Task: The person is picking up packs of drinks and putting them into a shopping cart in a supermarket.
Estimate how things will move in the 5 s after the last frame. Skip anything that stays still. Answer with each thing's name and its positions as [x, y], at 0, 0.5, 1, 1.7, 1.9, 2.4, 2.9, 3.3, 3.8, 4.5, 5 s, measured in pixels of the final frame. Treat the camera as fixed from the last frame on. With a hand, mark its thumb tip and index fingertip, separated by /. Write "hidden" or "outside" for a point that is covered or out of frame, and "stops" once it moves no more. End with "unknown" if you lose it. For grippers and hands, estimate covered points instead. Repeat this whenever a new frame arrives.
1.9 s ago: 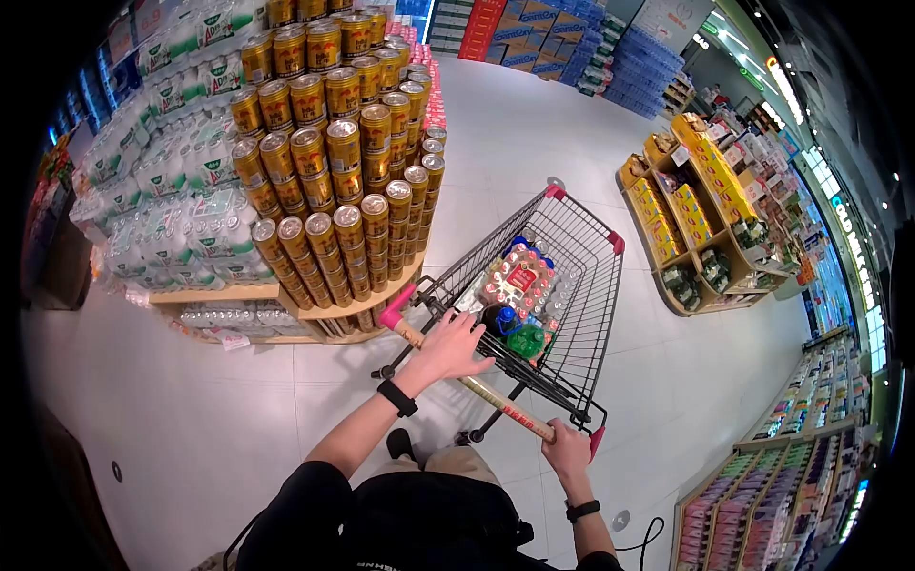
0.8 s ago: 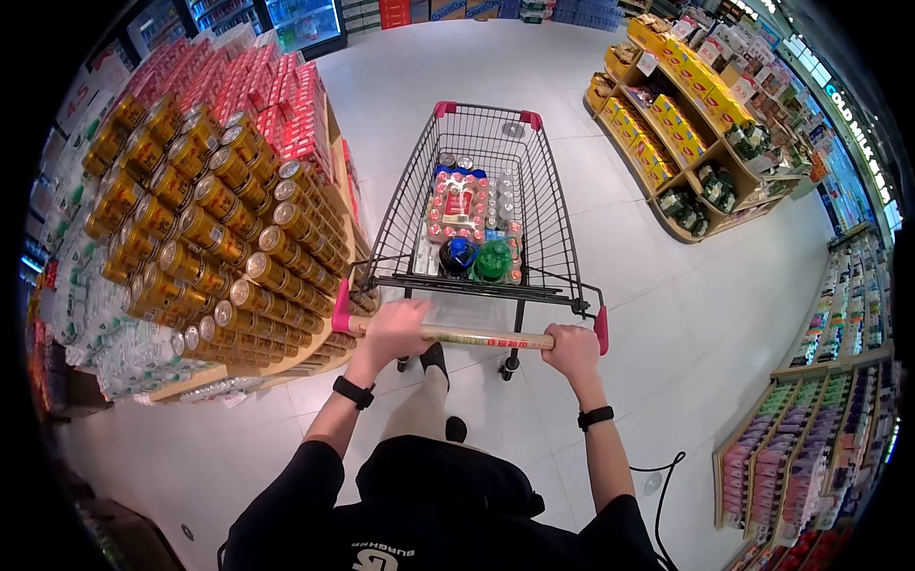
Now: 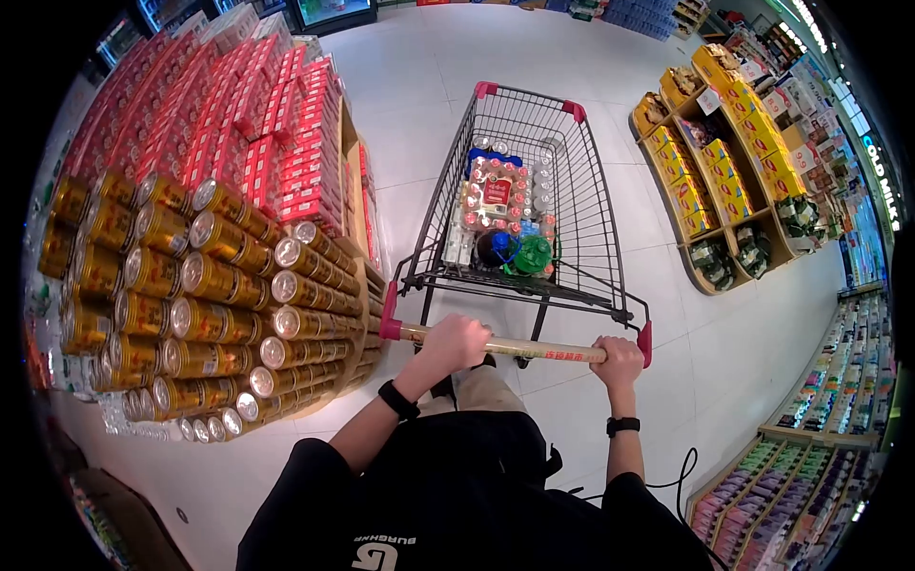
wire shopping cart with pink corners: [518, 214] [533, 123] [538, 64] [535, 16] [537, 8] outside outside outside outside outside outside
left hand: [478, 345]/[476, 341] [505, 234]/[499, 227] [534, 126]/[505, 124] [522, 44]/[505, 47] [522, 29]/[508, 30] [520, 2]/[507, 1] outside outside outside outside outside
right hand: [599, 342]/[602, 352] [609, 232]/[613, 235] [599, 143]/[604, 145] [582, 70]/[584, 70] [580, 56]/[581, 56] [566, 27]/[570, 27] [558, 2]/[571, 5] outside outside outside outside

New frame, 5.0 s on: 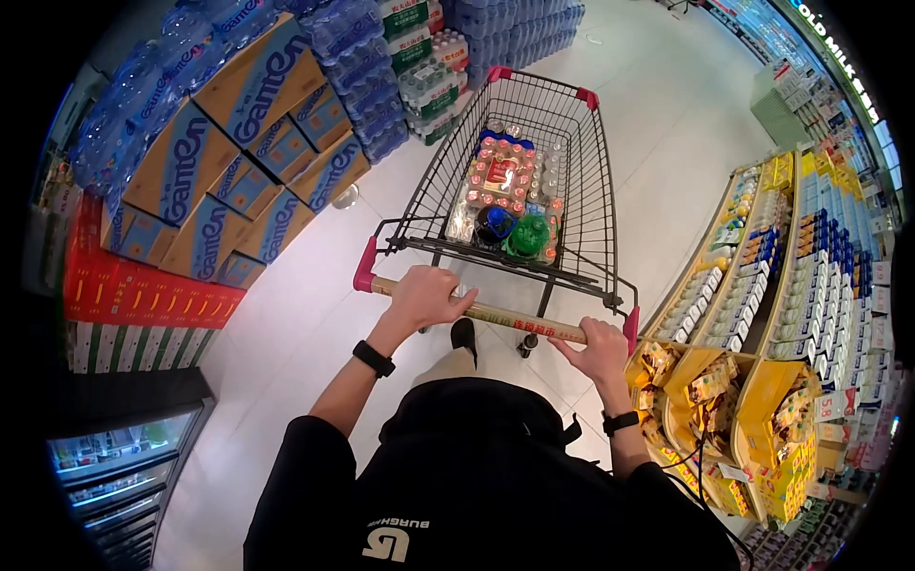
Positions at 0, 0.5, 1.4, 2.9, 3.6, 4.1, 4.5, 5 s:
wire shopping cart with pink corners: [520, 191] [543, 100] [587, 23] outside outside outside outside outside
left hand: [473, 290]/[443, 294] [506, 163]/[477, 166] [550, 45]/[531, 44] outside outside outside outside outside
right hand: [551, 338]/[586, 336] [572, 211]/[601, 215] [596, 83]/[618, 89] [653, 21]/[667, 25] [674, 13]/[677, 18] [680, 11]/[682, 14] [682, 7]/[684, 10] [683, 2]/[685, 4]

